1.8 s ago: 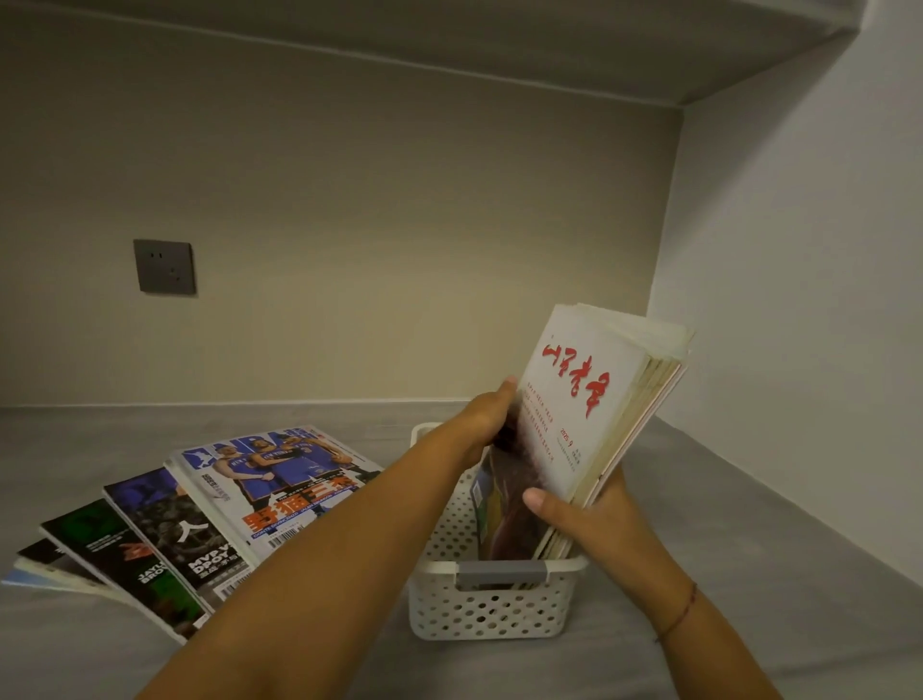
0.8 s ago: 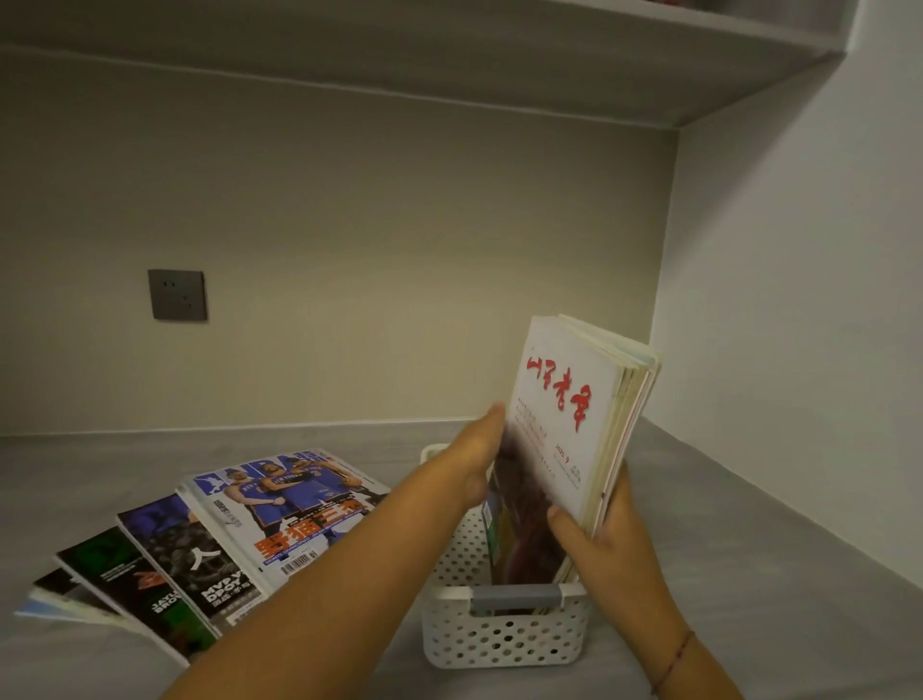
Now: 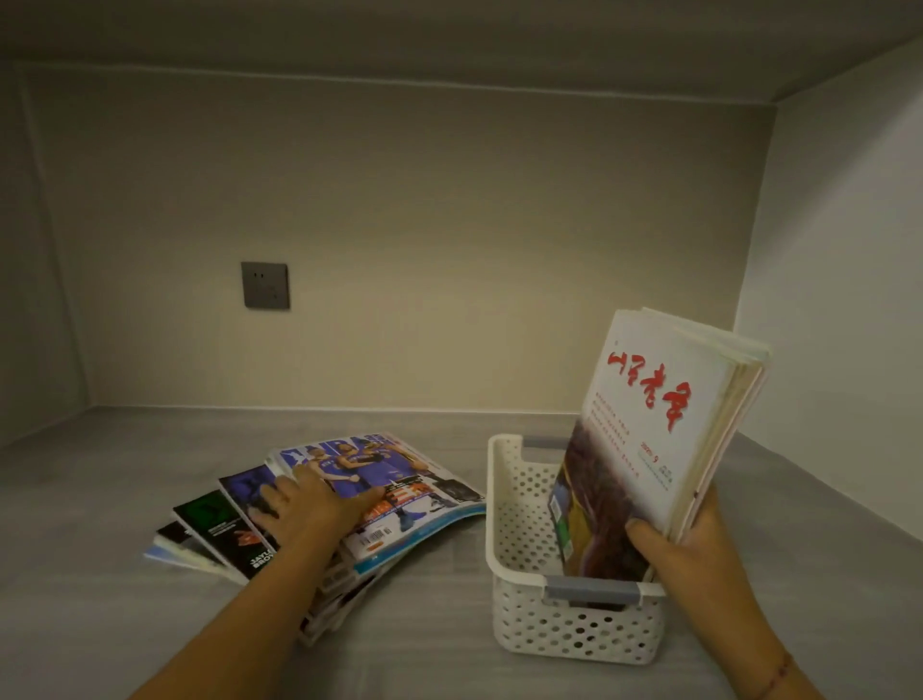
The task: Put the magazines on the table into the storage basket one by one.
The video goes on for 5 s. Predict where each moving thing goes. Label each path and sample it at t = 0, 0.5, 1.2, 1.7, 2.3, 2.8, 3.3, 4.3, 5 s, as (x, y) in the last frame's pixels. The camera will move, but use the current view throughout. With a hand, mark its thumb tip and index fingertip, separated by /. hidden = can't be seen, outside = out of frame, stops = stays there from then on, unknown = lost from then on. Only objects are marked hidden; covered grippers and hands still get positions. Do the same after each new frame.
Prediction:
bundle of magazines with white red-calligraphy cover: (646, 450) (651, 451) (652, 449) (654, 450) (652, 453) (654, 453) (655, 451) (708, 445) (710, 442)
NBA magazine with three players in blue: (372, 494) (356, 505) (347, 509) (319, 527) (333, 522) (403, 403) (567, 418) (650, 467) (644, 464)
left hand: (383, 483)/(293, 467) (313, 524)/(271, 495) (318, 520)/(246, 512) (282, 535)/(217, 542) (267, 523)/(259, 533) (360, 376)/(366, 374) (524, 411)/(511, 388) (612, 548)/(627, 433) (581, 481)/(599, 448)
right hand: (625, 514)/(657, 448) (628, 518)/(662, 454) (625, 517)/(658, 453) (626, 515)/(665, 449) (622, 514)/(660, 448) (622, 511)/(659, 445) (616, 508)/(656, 440) (609, 499)/(643, 431) (606, 522)/(652, 464)

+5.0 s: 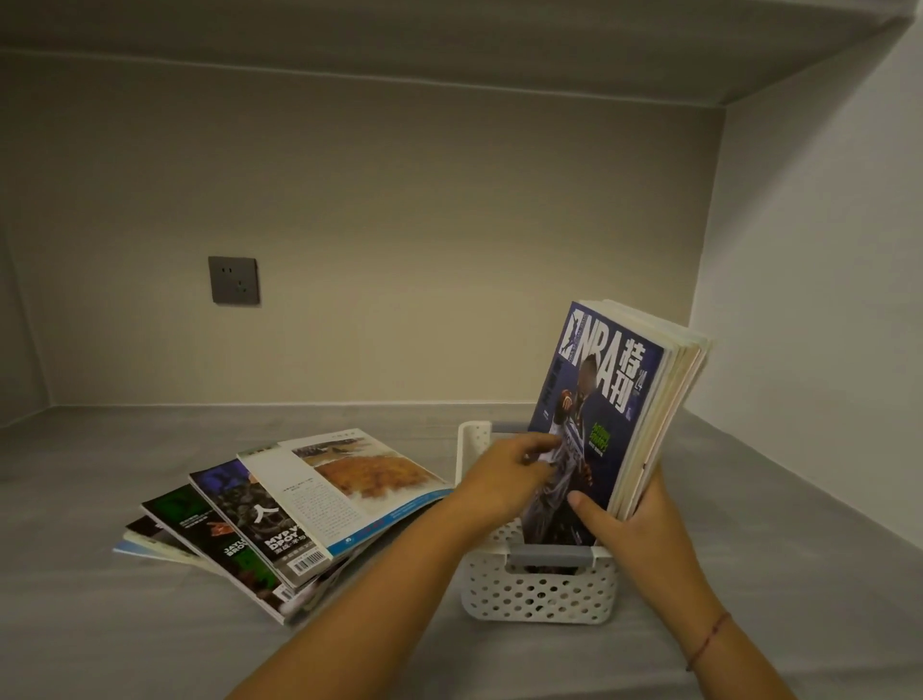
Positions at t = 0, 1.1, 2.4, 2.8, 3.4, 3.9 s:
bundle of magazines with white red-calligraphy cover: (656, 419) (670, 424) (674, 420) (672, 423) (680, 419) (682, 421)
NBA magazine with three players in blue: (587, 433) (589, 437) (592, 433) (597, 432) (645, 422) hidden
white magazine with red calligraphy and orange picture on back: (343, 485) (300, 495) (328, 341) (517, 352) (604, 442) (605, 440)
left hand: (543, 459)/(560, 429) (274, 517)/(224, 514) (391, 370)/(389, 353) (517, 393)/(498, 342) (577, 512)/(588, 453) (540, 495)/(561, 446)
right hand: (564, 495)/(605, 440) (575, 495)/(608, 444) (574, 494)/(611, 451) (574, 495)/(610, 444) (575, 484)/(610, 418) (567, 494)/(617, 430)

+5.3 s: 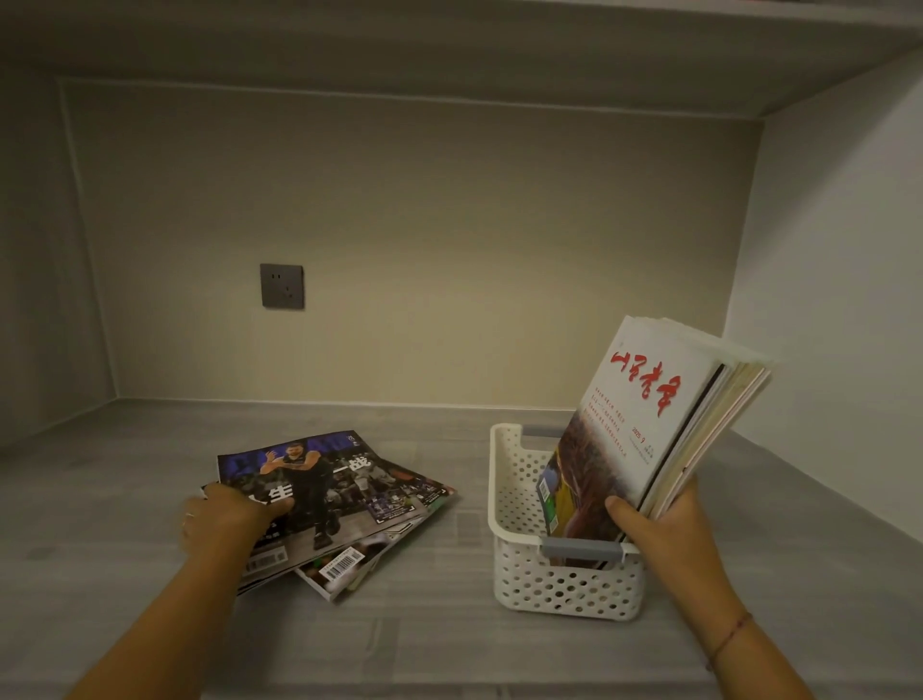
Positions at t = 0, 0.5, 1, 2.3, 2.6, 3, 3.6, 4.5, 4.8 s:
white magazine with red calligraphy and orange picture on back: (627, 437) (625, 439) (623, 438) (668, 429) hidden hidden hidden hidden hidden
dark NBA magazine with white illustrated reverse cover: (310, 498) (309, 499) (361, 454) (638, 420) (654, 428) (648, 422) (645, 424) (645, 437) (644, 442)
green Celtics magazine: (349, 560) (349, 560) (349, 560) (349, 560) (349, 560) (349, 560) (349, 560) (301, 515) (297, 515)
left hand: (289, 504)/(215, 499) (266, 501)/(261, 506) (316, 432)/(319, 431) (617, 471)/(612, 467) (614, 494)/(612, 452) (633, 475)/(619, 429) (581, 484)/(596, 451) (291, 511)/(227, 525) (252, 515)/(225, 529)
right hand: (603, 497)/(643, 449) (604, 497)/(642, 448) (603, 497)/(642, 446) (609, 487)/(636, 430) (615, 485)/(638, 432) (630, 471)/(645, 424) (599, 503)/(634, 451) (599, 501)/(632, 466) (601, 500)/(637, 458)

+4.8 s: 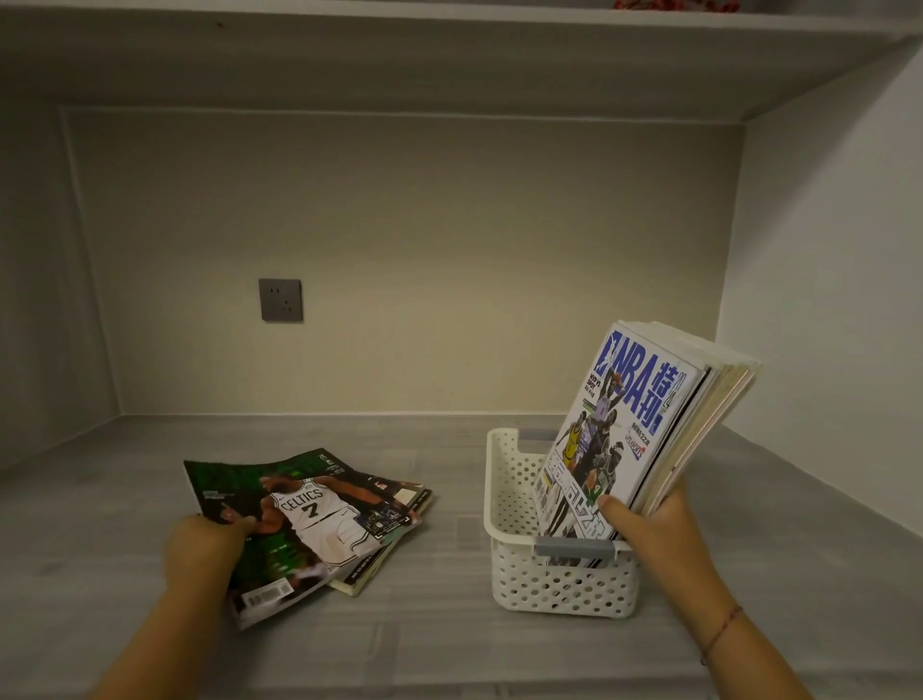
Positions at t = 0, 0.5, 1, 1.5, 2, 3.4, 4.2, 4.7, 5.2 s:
dark NBA magazine with white illustrated reverse cover: (617, 437) (612, 436) (618, 435) (648, 427) hidden hidden hidden hidden hidden
green Celtics magazine: (300, 524) (367, 407) (510, 358) (587, 397) (601, 414) (596, 433) stops
magazine with black gadget ad and woman in yellow on reverse: (398, 508) (398, 508) (398, 508) (398, 508) (398, 508) (336, 504) (341, 508) (322, 519) (370, 377)
left hand: (255, 525)/(230, 539) (329, 400)/(327, 393) (490, 370)/(480, 357) (608, 441)/(608, 419) (618, 447)/(615, 421) (315, 503)/(296, 511) (293, 499)/(277, 500) (261, 513)/(250, 511) (342, 361)/(330, 349)
right hand: (594, 499)/(628, 457) (594, 497)/(632, 457) (594, 497)/(630, 454) (598, 487)/(621, 431) (587, 492)/(621, 426) (595, 506)/(628, 466) stops

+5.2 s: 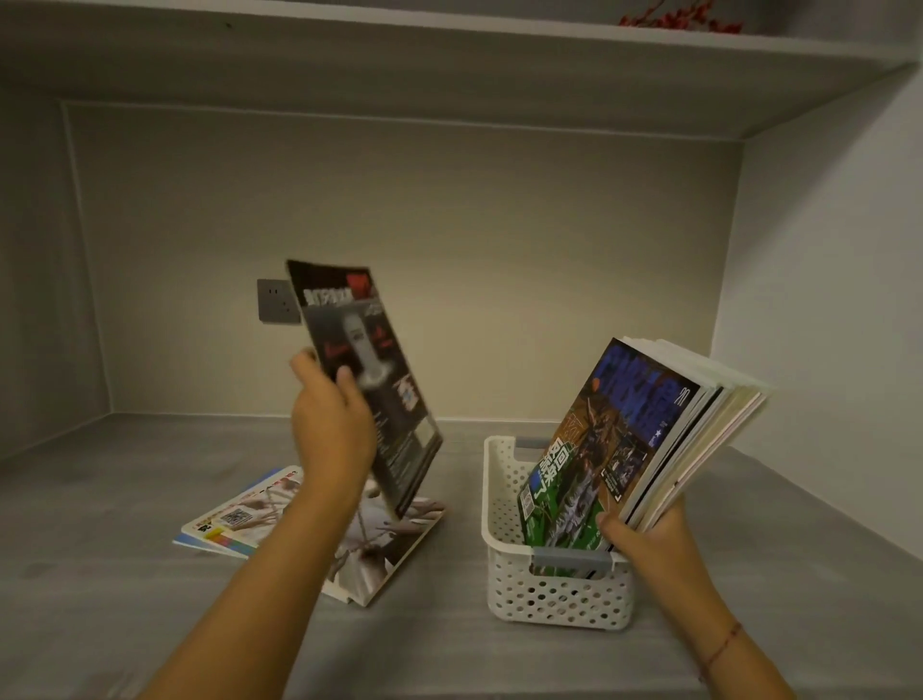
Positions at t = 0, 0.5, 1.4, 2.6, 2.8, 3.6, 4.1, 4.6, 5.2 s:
magazine with black gadget ad and woman in yellow on reverse: (369, 382) (548, 383) (615, 445) (603, 453) (604, 455) (607, 450) (608, 449) (650, 427) (658, 383)
magazine with woman surrounded by hands: (368, 537) (368, 537) (368, 537) (317, 541) (316, 541) (346, 504) (484, 367) (608, 446) (596, 456)
left hand: (342, 365)/(331, 353) (529, 379)/(514, 355) (568, 472)/(578, 477) (278, 544)/(231, 535) (276, 552)/(254, 564) (299, 504)/(299, 496) (451, 372)/(448, 359) (577, 466)/(576, 452) (587, 484)/(589, 519)
right hand: (592, 515)/(624, 474) (591, 517)/(626, 474) (584, 512)/(626, 459) (589, 510)/(626, 465) (590, 509)/(625, 465) (588, 510)/(629, 467) (588, 510)/(630, 467) (586, 515)/(625, 459) (585, 512)/(621, 454)

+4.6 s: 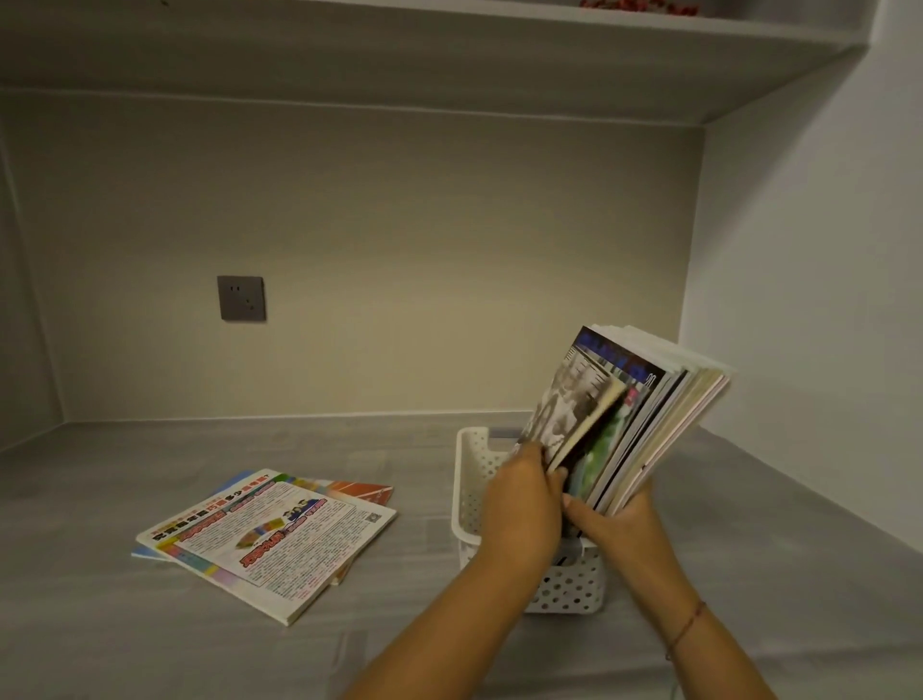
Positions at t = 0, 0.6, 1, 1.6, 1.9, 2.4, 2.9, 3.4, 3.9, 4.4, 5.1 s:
magazine with black gadget ad and woman in yellow on reverse: (613, 411) (621, 367) stops
magazine with woman surrounded by hands: (570, 433) (560, 443) (552, 460) (557, 454) (558, 453) (557, 453) (557, 449) (572, 445) hidden hidden hidden
small white magazine with colorful print: (270, 537) (270, 537) (270, 537) (270, 537) (282, 534) (299, 515) (318, 400) (530, 388) (560, 439) (560, 440) (555, 449)
left hand: (547, 454)/(546, 440) (556, 471)/(560, 506) (495, 459)/(516, 455) (288, 536)/(183, 539) (283, 539)/(187, 528) (276, 524)/(272, 520) (321, 426)/(322, 416) (506, 432)/(500, 385) (545, 489)/(559, 465) (535, 506)/(552, 476) (247, 541)/(158, 541)

